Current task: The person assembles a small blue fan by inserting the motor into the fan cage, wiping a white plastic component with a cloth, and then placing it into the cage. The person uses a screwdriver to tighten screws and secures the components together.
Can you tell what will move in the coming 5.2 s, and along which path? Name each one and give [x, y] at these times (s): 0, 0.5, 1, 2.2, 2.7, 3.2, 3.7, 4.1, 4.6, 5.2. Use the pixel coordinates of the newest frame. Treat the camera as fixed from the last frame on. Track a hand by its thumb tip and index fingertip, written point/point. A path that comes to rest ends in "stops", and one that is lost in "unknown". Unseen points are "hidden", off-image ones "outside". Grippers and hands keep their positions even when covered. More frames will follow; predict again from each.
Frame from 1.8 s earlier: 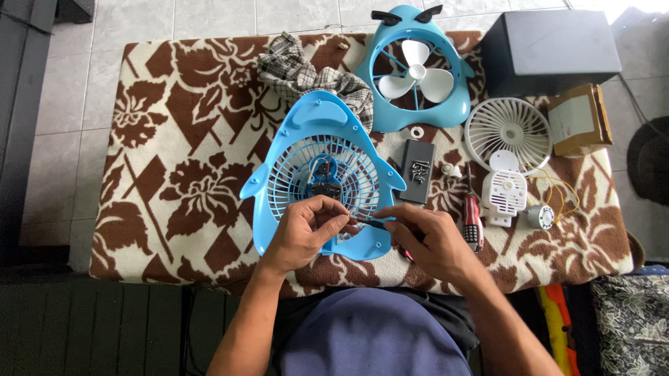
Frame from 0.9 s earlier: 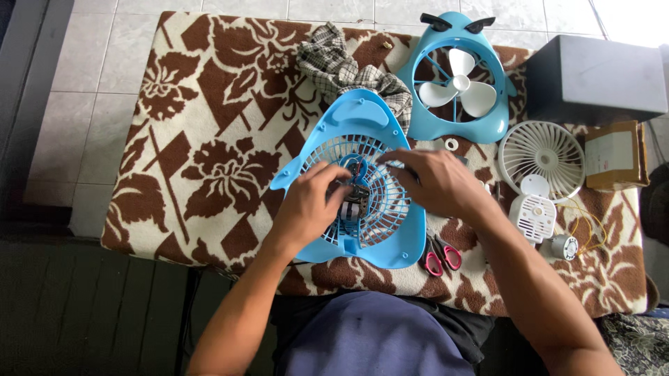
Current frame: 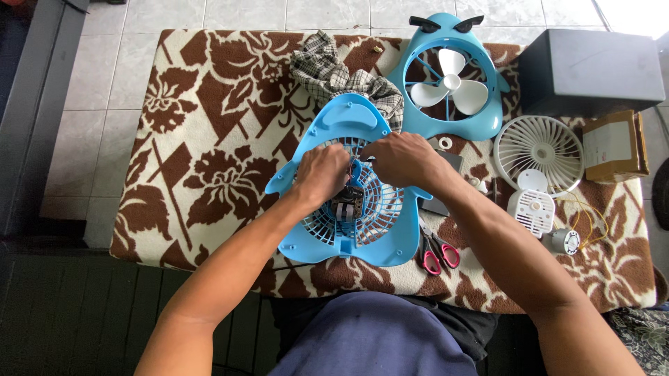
small dark screwdriver: [370, 159] [369, 161] [358, 160] [345, 156] [349, 148] [351, 147] [350, 147] stops
left hand: [332, 159]/[336, 168] [335, 165]/[333, 172] [334, 167]/[333, 171] [343, 173]/[339, 169] stops
right hand: [382, 161]/[362, 158] [382, 164]/[357, 160] [374, 159]/[358, 163] [362, 155]/[357, 156] [361, 146]/[348, 136] [357, 148]/[352, 136] [353, 151]/[352, 140] [341, 157]/[349, 147] [355, 155]/[369, 156] [363, 152]/[359, 143]

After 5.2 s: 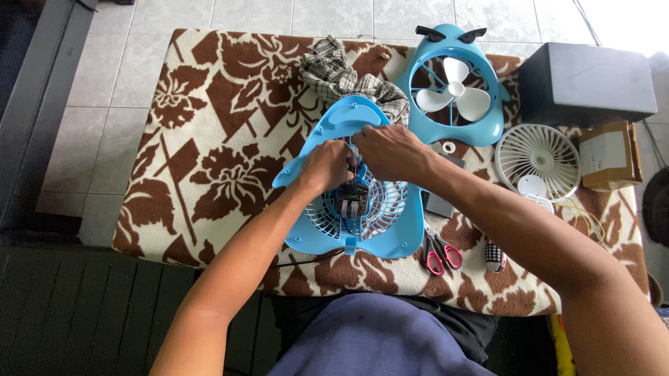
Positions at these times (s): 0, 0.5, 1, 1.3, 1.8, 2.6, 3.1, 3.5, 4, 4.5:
small dark screwdriver: [354, 151] [351, 150] [350, 151] hidden hidden hidden [467, 207] [468, 197] [474, 197] [430, 202]
left hand: [353, 176]/[352, 168] [352, 175]/[352, 167] [352, 177]/[352, 168] [352, 176]/[350, 170] [352, 174]/[351, 167] [404, 207]/[396, 195] [435, 239]/[437, 215] [440, 247]/[440, 219] [437, 231]/[438, 214] [407, 219]/[409, 204]
right hand: [370, 154]/[367, 144] [367, 158]/[364, 149] [370, 159]/[364, 147] [363, 155]/[365, 160] [362, 158]/[372, 158] [481, 205]/[488, 214] [467, 214]/[473, 211] [458, 200]/[462, 195] [460, 198]/[462, 198] [414, 215]/[408, 217]

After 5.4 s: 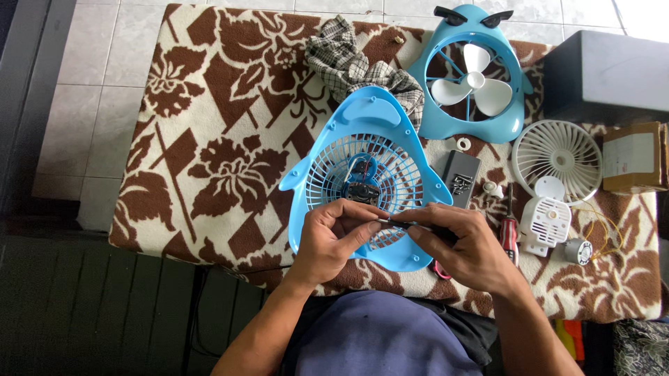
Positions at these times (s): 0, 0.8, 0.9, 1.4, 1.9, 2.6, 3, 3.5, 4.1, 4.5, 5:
small dark screwdriver: [416, 226] [419, 231] [416, 227] [393, 206] [369, 162] [356, 158] [352, 159] [348, 164] [348, 166] hidden hidden
left hand: [374, 227]/[375, 219] [381, 225]/[383, 218] [381, 223]/[384, 217] [374, 211]/[375, 201] [360, 194]/[334, 152] [356, 194]/[327, 153] [354, 192]/[329, 150] stops
right hand: [412, 233]/[399, 216] [411, 236]/[387, 210] [409, 230]/[384, 207] [397, 213]/[379, 203] [376, 168]/[359, 162] [364, 162]/[352, 163] [364, 164]/[356, 167] [368, 161]/[362, 161] [361, 154]/[357, 151] [352, 163]/[342, 150] [356, 165]/[340, 144]

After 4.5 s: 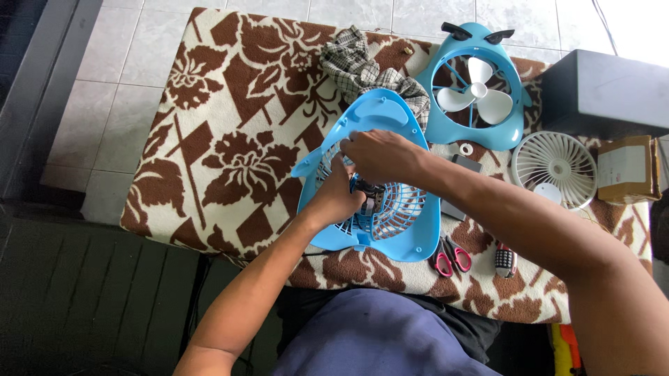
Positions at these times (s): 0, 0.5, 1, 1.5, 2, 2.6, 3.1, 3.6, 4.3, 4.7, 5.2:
blue fan rear housing with grille: [370, 180] [369, 181] [368, 182] [368, 182] [369, 181] [371, 182] [371, 183] [372, 182] [375, 185] [378, 184] [386, 186]
small dark screwdriver: hidden hidden hidden hidden [357, 166] [375, 150] [441, 154] hidden hidden hidden hidden
dark metal fan motor with wires: [368, 192] [368, 193] [367, 193] [367, 194] [366, 192] [368, 191] [371, 193] [369, 194] [368, 198] [382, 196] [387, 205]
left hand: [358, 194]/[340, 149] [357, 194]/[340, 151] [356, 194]/[338, 150] [358, 195]/[338, 151] [369, 201]/[344, 150] [368, 203]/[345, 155] [378, 207]/[360, 172] [356, 199]/[349, 162] [342, 187]/[357, 165] [345, 189]/[359, 166] [353, 190]/[370, 175]
right hand: [362, 165]/[353, 152] [366, 166]/[352, 146] [364, 169]/[353, 150] [367, 165]/[357, 150] [365, 161]/[358, 157] [379, 154]/[375, 143] [441, 155]/[445, 145] [436, 158]/[441, 144] [365, 225]/[373, 182] [378, 221]/[385, 178] [386, 233]/[380, 183]

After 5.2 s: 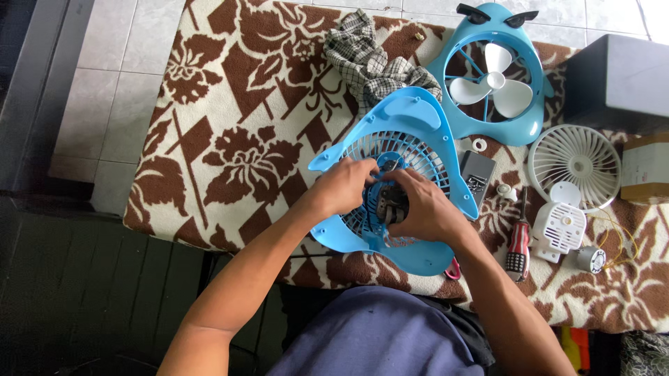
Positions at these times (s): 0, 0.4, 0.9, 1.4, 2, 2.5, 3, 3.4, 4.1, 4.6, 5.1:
dark metal fan motor with wires: [392, 203] [389, 205] [387, 206] [395, 212] [396, 215] [393, 215] stops
left hand: [357, 185]/[376, 169] [366, 174]/[378, 168] [362, 180]/[361, 182] [369, 187]/[366, 159] [389, 180]/[386, 173] [390, 170]/[382, 166] [383, 162]/[374, 156] [381, 158]/[373, 157] [371, 176]/[376, 173] [376, 172]/[369, 165] [378, 165]/[375, 161]
right hand: [391, 232]/[385, 179] [391, 235]/[383, 177] [392, 236]/[379, 181] [389, 244]/[393, 191] [390, 243]/[393, 194] [391, 242]/[391, 192] [392, 241]/[392, 191] [391, 240]/[390, 191] [390, 243]/[388, 187] [393, 241]/[383, 188] [394, 239]/[381, 188]

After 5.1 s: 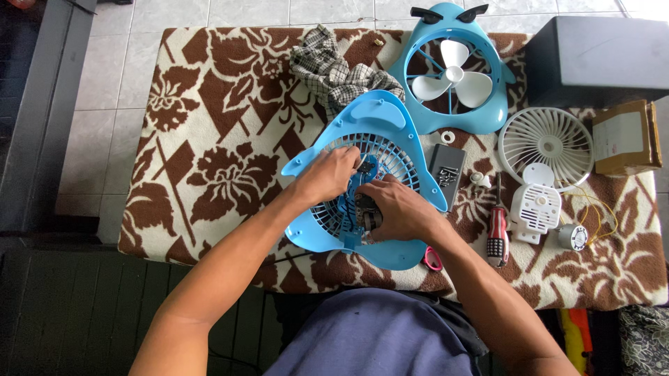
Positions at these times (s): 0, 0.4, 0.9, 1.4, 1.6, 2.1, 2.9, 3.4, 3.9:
left hand: [353, 169]/[351, 165] [346, 163]/[351, 159] [347, 178]/[348, 156] [336, 181]/[350, 164] [341, 180]/[351, 161] [351, 176]/[357, 163] [352, 176]/[356, 174] [362, 175]/[363, 174] [367, 176]/[371, 178]
right hand: [374, 238]/[358, 190] [372, 242]/[347, 199] [373, 240]/[344, 199] [376, 240]/[345, 202] [375, 241]/[344, 201] [377, 243]/[344, 200] [373, 241]/[348, 198] stops

